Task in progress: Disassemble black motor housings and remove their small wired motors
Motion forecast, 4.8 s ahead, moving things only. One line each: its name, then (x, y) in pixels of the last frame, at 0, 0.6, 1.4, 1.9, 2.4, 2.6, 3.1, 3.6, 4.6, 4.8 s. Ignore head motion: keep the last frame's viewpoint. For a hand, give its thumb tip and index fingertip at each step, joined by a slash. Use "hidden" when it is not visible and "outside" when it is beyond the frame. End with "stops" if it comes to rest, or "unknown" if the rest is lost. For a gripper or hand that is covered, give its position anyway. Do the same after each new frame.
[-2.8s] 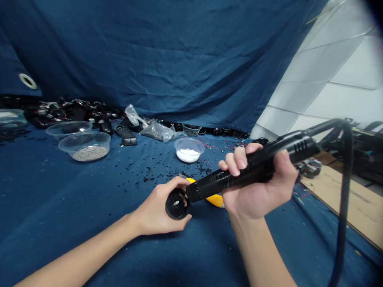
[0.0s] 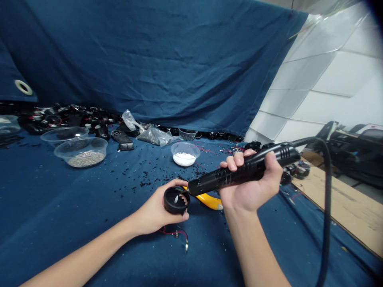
black round motor housing with wired motor: (176, 200) (176, 205) stops
black corded electric screwdriver: (244, 170) (250, 171) (255, 171) (255, 170) (255, 170) (253, 170) (249, 169) (254, 172) stops
left hand: (191, 218)/(190, 186) (190, 222)/(191, 190) (192, 224)/(190, 194) (192, 224)/(189, 198) (187, 223)/(188, 202) (189, 222)/(187, 205) (183, 220)/(184, 207) stops
right hand: (276, 152)/(250, 157) (284, 154)/(253, 158) (289, 154)/(257, 159) (288, 155)/(256, 159) (284, 156)/(254, 160) (282, 155)/(252, 160) (281, 155)/(250, 159) (286, 176)/(244, 175) (308, 176)/(251, 174) (304, 177)/(249, 174)

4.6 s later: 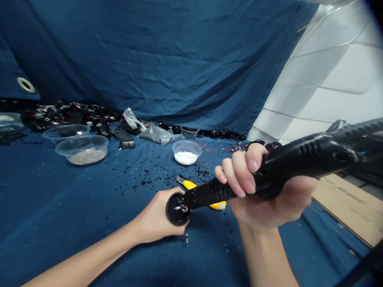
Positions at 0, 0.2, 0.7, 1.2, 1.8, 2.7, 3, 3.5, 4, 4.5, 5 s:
black round motor housing with wired motor: (178, 209) (177, 208) (172, 198) (174, 202) (179, 215) (180, 215) (180, 213) (178, 211) (177, 209) (177, 208) (176, 205)
black corded electric screwdriver: (263, 173) (264, 174) (249, 166) (254, 181) (242, 192) (243, 192) (245, 187) (241, 177) (242, 179) (240, 178) (241, 173)
left hand: (187, 224)/(185, 210) (186, 222)/(185, 209) (177, 204)/(180, 191) (180, 212)/(184, 197) (184, 231)/(183, 217) (185, 232)/(184, 216) (185, 230)/(184, 215) (184, 224)/(184, 212) (183, 223)/(184, 210) (183, 221)/(184, 208) (182, 217)/(185, 202)
right hand: (329, 178)/(258, 174) (324, 180)/(256, 174) (273, 162)/(246, 154) (269, 194)/(255, 178) (251, 195)/(258, 194) unknown

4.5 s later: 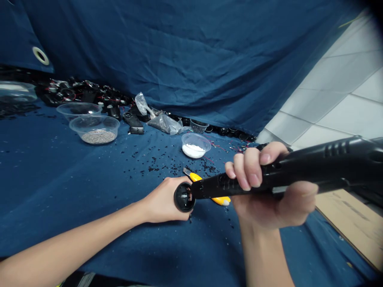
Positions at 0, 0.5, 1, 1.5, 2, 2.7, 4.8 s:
black round motor housing with wired motor: (184, 197) (184, 193) (181, 188) (178, 185) (178, 185) (178, 183) (162, 174)
black corded electric screwdriver: (275, 174) (270, 170) (266, 171) (266, 177) (269, 177) (272, 187) (230, 206)
left hand: (189, 210)/(192, 198) (188, 206)/(193, 192) (185, 198)/(190, 184) (184, 194)/(188, 182) (184, 194)/(188, 183) (180, 191)/(186, 181) (204, 234)/(202, 222)
right hand: (316, 184)/(273, 169) (315, 161)/(273, 155) (276, 158)/(274, 150) (261, 168)/(268, 158) (264, 166)/(266, 158) (245, 176)/(264, 166) unknown

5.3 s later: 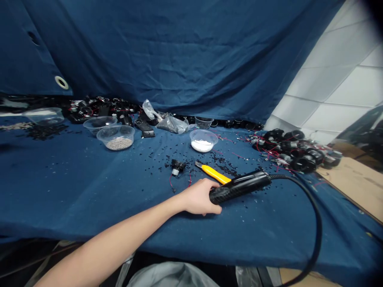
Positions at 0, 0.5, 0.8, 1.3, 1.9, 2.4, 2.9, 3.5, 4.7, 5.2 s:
black round motor housing with wired motor: (177, 167) (177, 167) (177, 167) (176, 168) (190, 164) (196, 166) (198, 170) (194, 162) (189, 155) (188, 153)
black corded electric screwdriver: (241, 187) (240, 186) (244, 185) (239, 156) (251, 157) (253, 156) (250, 159) (255, 157) (249, 158) (250, 159)
left hand: (220, 211)/(219, 203) (219, 211)/(219, 201) (226, 210)/(226, 197) (191, 157)/(176, 156) (198, 172)/(194, 161) (206, 179)/(202, 164) (205, 181)/(204, 166) (193, 152)/(197, 165) (177, 143)/(199, 159) (177, 143)/(202, 158)

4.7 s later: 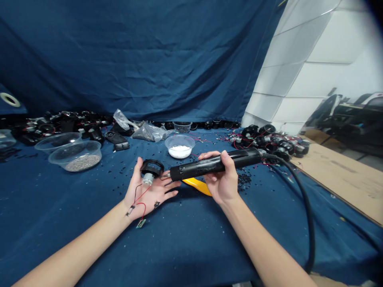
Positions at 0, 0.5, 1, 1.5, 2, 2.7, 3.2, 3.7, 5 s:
left hand: (143, 157)/(168, 172) (141, 157)/(171, 170) (139, 157)/(171, 165) (143, 159)/(169, 166) (145, 160)/(169, 167) (146, 160)/(168, 167) (148, 160)/(170, 169) (148, 160)/(168, 168) (153, 160)/(166, 170)

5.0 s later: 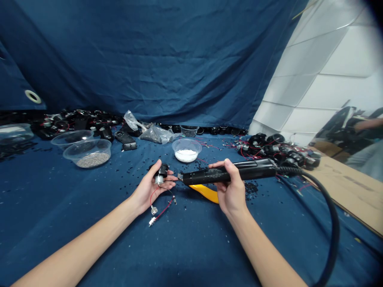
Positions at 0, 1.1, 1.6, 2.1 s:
left hand: (161, 161)/(173, 172) (164, 164)/(173, 172) (165, 164)/(173, 173) (168, 164)/(173, 173)

